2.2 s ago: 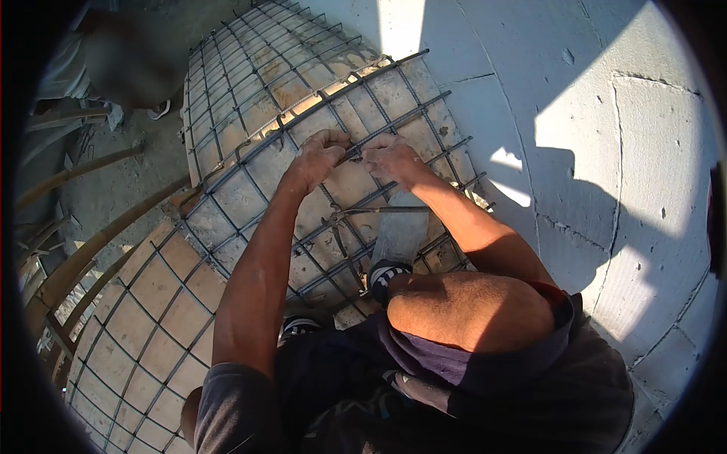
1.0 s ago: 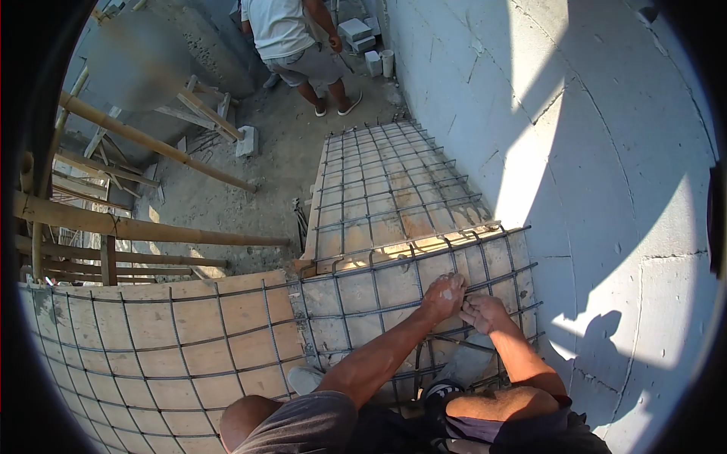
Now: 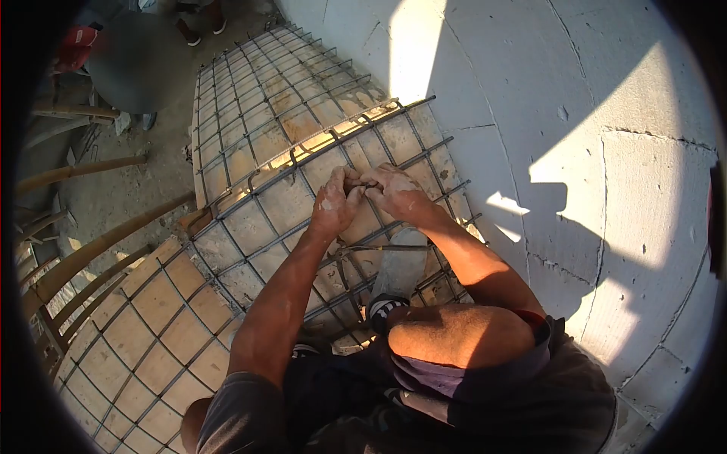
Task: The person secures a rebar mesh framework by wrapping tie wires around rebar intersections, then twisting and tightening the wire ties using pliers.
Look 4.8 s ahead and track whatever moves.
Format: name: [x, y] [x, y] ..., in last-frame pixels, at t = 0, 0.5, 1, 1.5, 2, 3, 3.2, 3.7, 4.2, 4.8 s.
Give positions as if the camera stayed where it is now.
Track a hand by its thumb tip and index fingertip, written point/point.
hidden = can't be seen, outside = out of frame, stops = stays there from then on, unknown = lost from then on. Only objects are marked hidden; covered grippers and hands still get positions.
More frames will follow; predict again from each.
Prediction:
metal pincer pliers: [382, 247] [382, 247] [382, 247] [382, 247] [382, 247] [382, 247] [382, 247] [382, 247] [379, 276] [415, 192]
left hand: [361, 189]/[354, 177] [361, 190]/[352, 185] [359, 184]/[343, 187] [363, 179]/[357, 178] [363, 200]/[361, 188] [355, 192]/[352, 190] stops
right hand: [368, 193]/[366, 180] [363, 195]/[369, 183] [368, 194]/[375, 183] [369, 192]/[374, 189] [365, 194]/[375, 190] [360, 183]/[377, 185] [359, 184]/[376, 184] [377, 221]/[388, 216] [380, 279]/[376, 270] [404, 206]/[410, 200]

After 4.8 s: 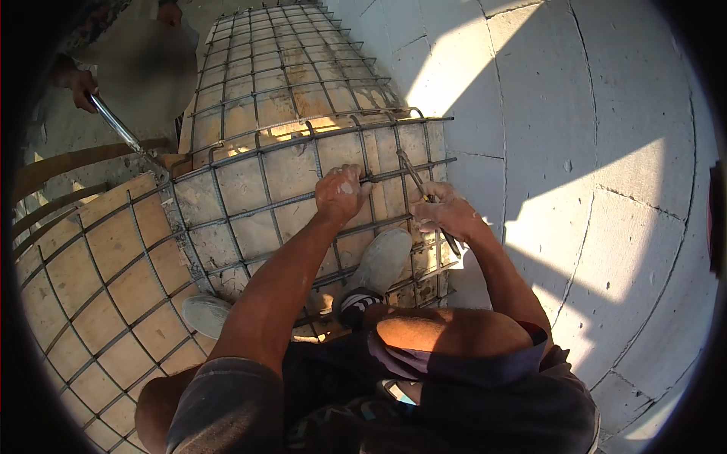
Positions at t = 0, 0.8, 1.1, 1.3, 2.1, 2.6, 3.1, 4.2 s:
metal pincer pliers: [425, 195] [409, 193] [396, 174] [394, 172] [408, 199] stops
right hand: [413, 206]/[416, 202] [435, 215]/[416, 191] [437, 171]/[411, 166] [435, 163]/[413, 162] [420, 211]/[427, 209] [414, 226]/[430, 225] [428, 220]/[434, 193] [427, 221]/[435, 209]

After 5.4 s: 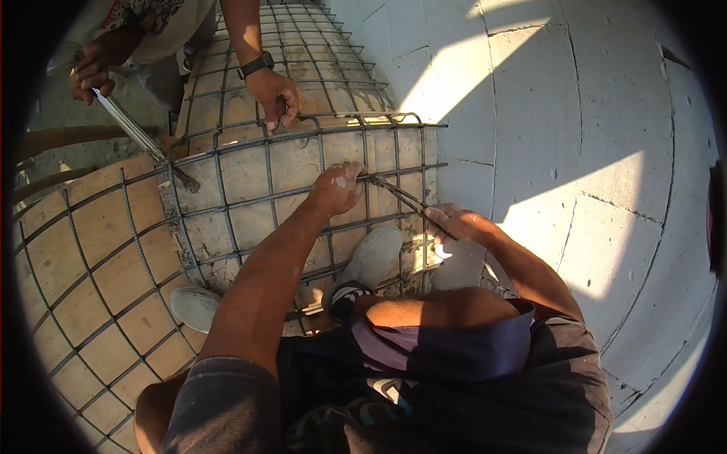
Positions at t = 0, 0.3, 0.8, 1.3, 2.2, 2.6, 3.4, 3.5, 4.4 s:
metal pincer pliers: [409, 201] [402, 203] [409, 199] [406, 203] [397, 211] [369, 250] [264, 248] [231, 244] [168, 355]
left hand: [355, 188]/[357, 169] [358, 187]/[357, 170] [359, 187]/[360, 170] [360, 186]/[363, 167] [366, 181]/[368, 166] [352, 142]/[351, 124] unknown
right hand: [427, 212]/[433, 228] [416, 225]/[424, 222] [419, 226]/[435, 201] [418, 221]/[429, 212] [414, 228]/[418, 240] [395, 265]/[392, 253] [289, 258]/[279, 244] [266, 246]/[255, 231] [190, 409]/[213, 367]

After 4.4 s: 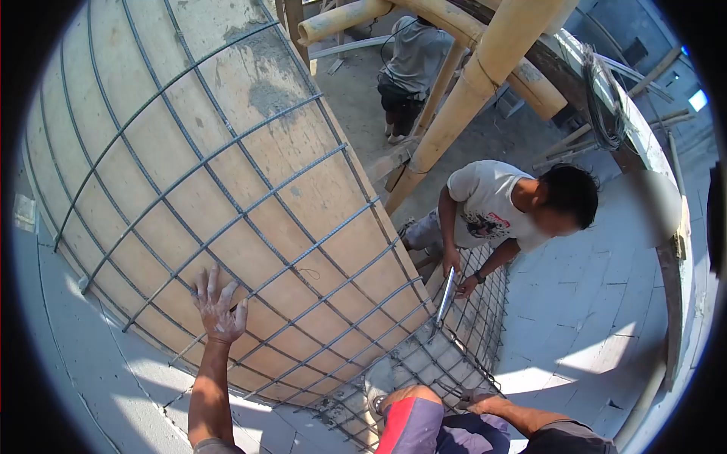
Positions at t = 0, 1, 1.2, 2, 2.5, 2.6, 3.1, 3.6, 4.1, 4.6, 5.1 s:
metal pincer pliers: [457, 394] [509, 415] [492, 440] outside outside outside [506, 445] [631, 273] [644, 149] [613, 147] [619, 126]
long thin tie wire strand: hidden hidden hidden [582, 122] [581, 162] [587, 172] [609, 181] [618, 181] [596, 167] [611, 217] [624, 281]
left hand: [240, 303]/[233, 284] [246, 298]/[232, 281] [322, 296]/[305, 277] [581, 99]/[578, 111] [570, 117]/[569, 130] [571, 123]/[571, 137] [596, 145]/[592, 159] [606, 160]/[598, 154] [590, 170]/[594, 177] [597, 208]/[603, 216] outside
right hand: [458, 407]/[463, 403] [507, 438]/[511, 422] outside/[487, 453] outside outside outside outside [612, 302]/[612, 303] [635, 192]/[633, 188] [620, 193]/[625, 162] [632, 152]/[629, 133]

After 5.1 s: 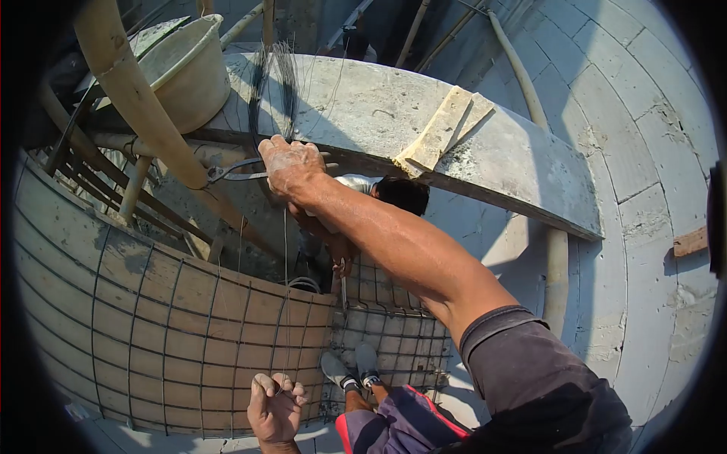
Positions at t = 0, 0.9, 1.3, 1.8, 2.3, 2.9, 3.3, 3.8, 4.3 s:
metal pincer pliers: [250, 170] [358, 383] [381, 371] [414, 353] [435, 353] [411, 391] [458, 392] [484, 387] hidden
long thin tie wire strand: [286, 272] hidden hidden hidden [318, 445] outside outside hidden hidden
left hand: [252, 381]/[270, 390] outside [401, 449]/[415, 449] outside outside outside unknown
right hand: [275, 170]/[273, 154] [360, 407]/[369, 402] [385, 398]/[393, 388] [400, 369]/[402, 361] [420, 356]/[420, 356] [394, 394]/[400, 401] [466, 369]/[470, 375] [467, 388]/[463, 394] unknown

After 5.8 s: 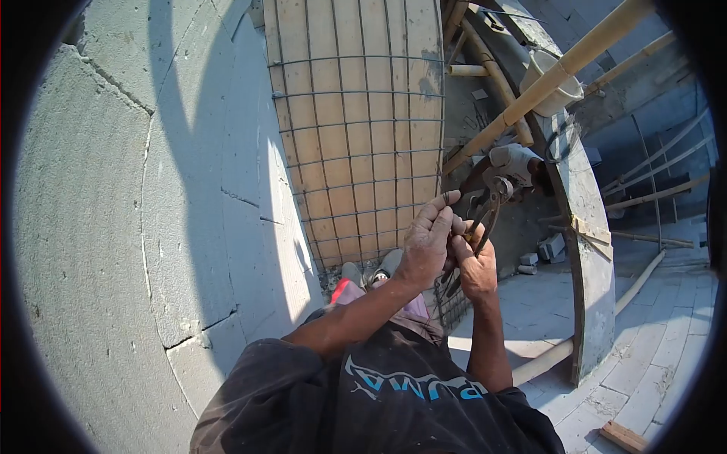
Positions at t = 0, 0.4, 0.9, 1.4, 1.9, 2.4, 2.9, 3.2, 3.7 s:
metal pincer pliers: [486, 218] [460, 247] [430, 259] [439, 237] [471, 285] [466, 264] [461, 283] [463, 278] [463, 259]
long thin tie wire strand: [452, 216] [436, 240] [415, 257] [425, 237] hidden hidden hidden hidden hidden
left hand: [446, 211]/[455, 200] [432, 230]/[439, 227] [413, 248]/[416, 253] [423, 229]/[425, 235] [374, 279]/[369, 281] [381, 263]/[377, 268] [383, 255]/[379, 264] [382, 247]/[381, 260] [406, 203]/[400, 218]
right hand: [455, 234]/[454, 227] [448, 267]/[449, 266] [427, 277]/[430, 277] [435, 255]/[437, 256] [467, 292]/[467, 296] [461, 277]/[462, 278] [458, 293]/[458, 294] [461, 286]/[460, 291] [456, 268]/[454, 273]

